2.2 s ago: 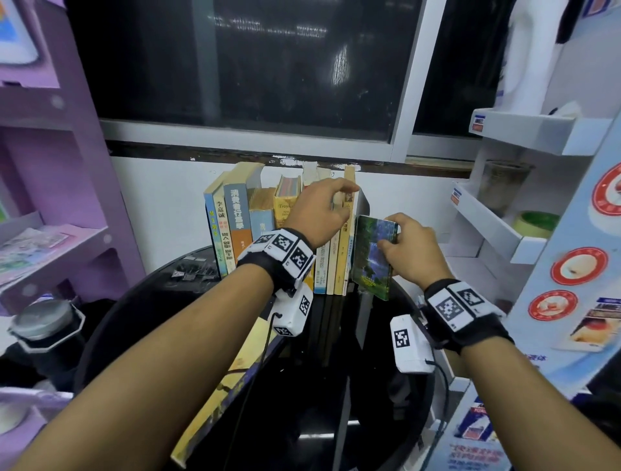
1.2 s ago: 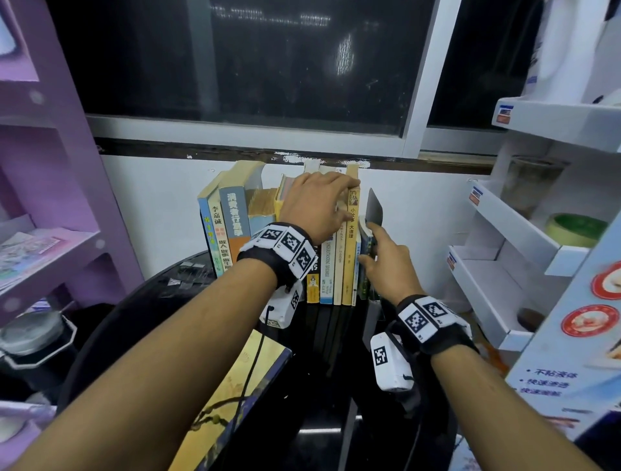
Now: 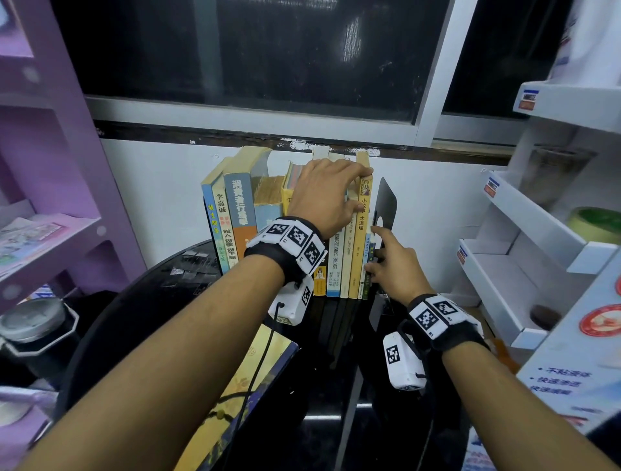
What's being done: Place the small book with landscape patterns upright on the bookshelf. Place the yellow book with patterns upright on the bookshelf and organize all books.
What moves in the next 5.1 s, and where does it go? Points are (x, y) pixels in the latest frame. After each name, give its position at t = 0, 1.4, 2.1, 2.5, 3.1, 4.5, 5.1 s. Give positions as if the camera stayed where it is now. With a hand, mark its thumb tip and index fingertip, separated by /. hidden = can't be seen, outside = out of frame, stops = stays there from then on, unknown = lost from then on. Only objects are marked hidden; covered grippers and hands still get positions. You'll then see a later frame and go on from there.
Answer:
yellow patterned book with dark blue spine: (239, 390) (239, 390) (239, 390) (239, 390) (216, 385) (287, 316) (410, 279)
left hand: (364, 203)/(368, 168) (357, 207)/(371, 170) (257, 306)/(266, 289) (221, 343)/(225, 303) (213, 364)/(213, 319) (283, 282)/(271, 246) (402, 236)/(379, 203)
right hand: (367, 263)/(366, 229) (370, 261)/(374, 235) (340, 274)/(338, 271) (264, 326)/(284, 312) (239, 392)/(274, 352) (304, 276)/(305, 250) (441, 236)/(432, 197)

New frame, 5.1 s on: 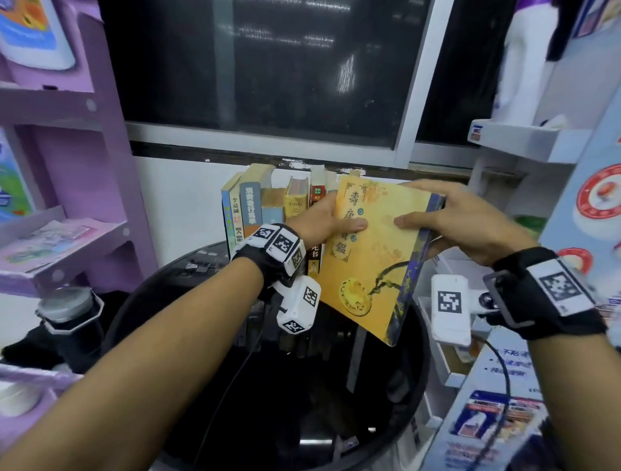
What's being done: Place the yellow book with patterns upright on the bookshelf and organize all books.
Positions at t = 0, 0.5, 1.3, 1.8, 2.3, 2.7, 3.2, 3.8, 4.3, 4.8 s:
yellow patterned book with dark blue spine: (376, 256) (425, 204) (401, 181) (397, 173) (382, 188) (381, 186) (372, 211) (371, 213) (393, 171) (410, 155)
left hand: (370, 224)/(356, 204) (360, 210)/(359, 180) (369, 236)/(360, 183) (363, 241)/(357, 185) (357, 237)/(353, 184) stops
right hand: (393, 220)/(387, 195) (443, 177)/(450, 148) (410, 164)/(421, 137) (412, 156)/(421, 132) (393, 172)/(401, 149) (391, 170)/(404, 148) (376, 191)/(386, 166) (375, 193)/(383, 168) (408, 149)/(422, 118) (429, 139)/(453, 116)

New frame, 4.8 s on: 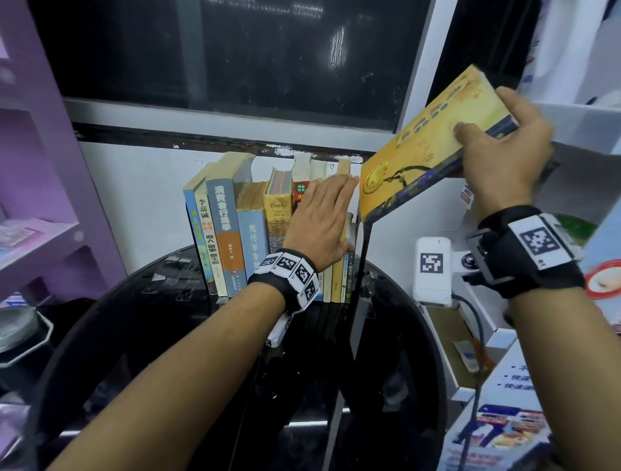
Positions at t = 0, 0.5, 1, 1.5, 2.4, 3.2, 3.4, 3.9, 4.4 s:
yellow patterned book with dark blue spine: (432, 146) (419, 162) (386, 178) (372, 217) (366, 234) (363, 240) stops
left hand: (355, 249)/(349, 180) (353, 250)/(347, 180) (353, 250)/(347, 180) (354, 251)/(349, 181) (354, 250)/(350, 177) (350, 251)/(350, 181) (351, 249)/(350, 181) (349, 245)/(354, 179) (309, 212)/(302, 157)
right hand: (457, 123)/(489, 90) (448, 138)/(478, 104) (402, 162)/(421, 121) (378, 194)/(388, 162) (374, 210)/(372, 186) (360, 209)/(357, 192) (359, 211)/(354, 189) (357, 223)/(358, 186) (348, 238)/(364, 200)

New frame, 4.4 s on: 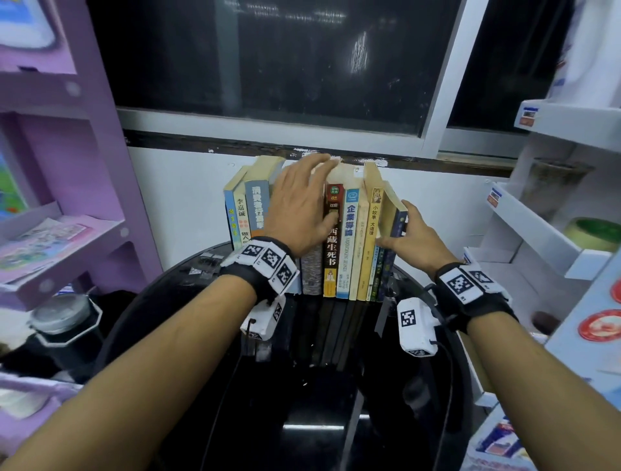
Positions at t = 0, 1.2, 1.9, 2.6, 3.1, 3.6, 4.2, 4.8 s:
left hand: (340, 212)/(335, 161) (259, 217)/(246, 194) (261, 219)/(255, 197) (262, 217)/(252, 198) (259, 217)/(247, 195) (236, 199)/(223, 167) (252, 193)/(249, 165) (260, 206)/(254, 171)
right hand: (376, 237)/(392, 202) (375, 243)/(393, 206) (377, 243)/(392, 210) (378, 242)/(392, 209) (380, 248)/(394, 215) (343, 224)/(343, 196) (255, 300)/(234, 264) (254, 287)/(235, 253)

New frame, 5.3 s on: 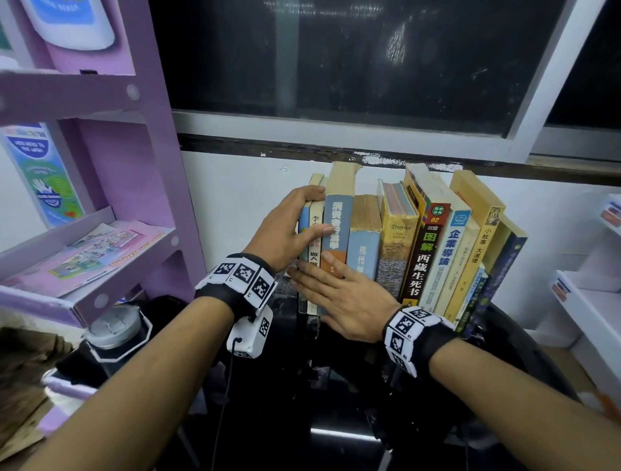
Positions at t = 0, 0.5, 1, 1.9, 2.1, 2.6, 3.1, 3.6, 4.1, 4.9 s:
left hand: (330, 223)/(323, 194) (364, 216)/(353, 179) (367, 232)/(357, 186) (412, 224)/(408, 172) (423, 236)/(419, 177) (412, 241)/(415, 189) (463, 229)/(446, 171) (454, 234)/(450, 183) (463, 233)/(455, 183) (496, 235)/(507, 185)
right hand: (317, 314)/(295, 275) (353, 317)/(331, 279) (352, 317)/(332, 276) (385, 319)/(372, 270) (383, 319)/(370, 270) (380, 317)/(369, 269) (415, 325)/(396, 281) (414, 325)/(396, 280) (423, 330)/(403, 283) (434, 328)/(414, 280)

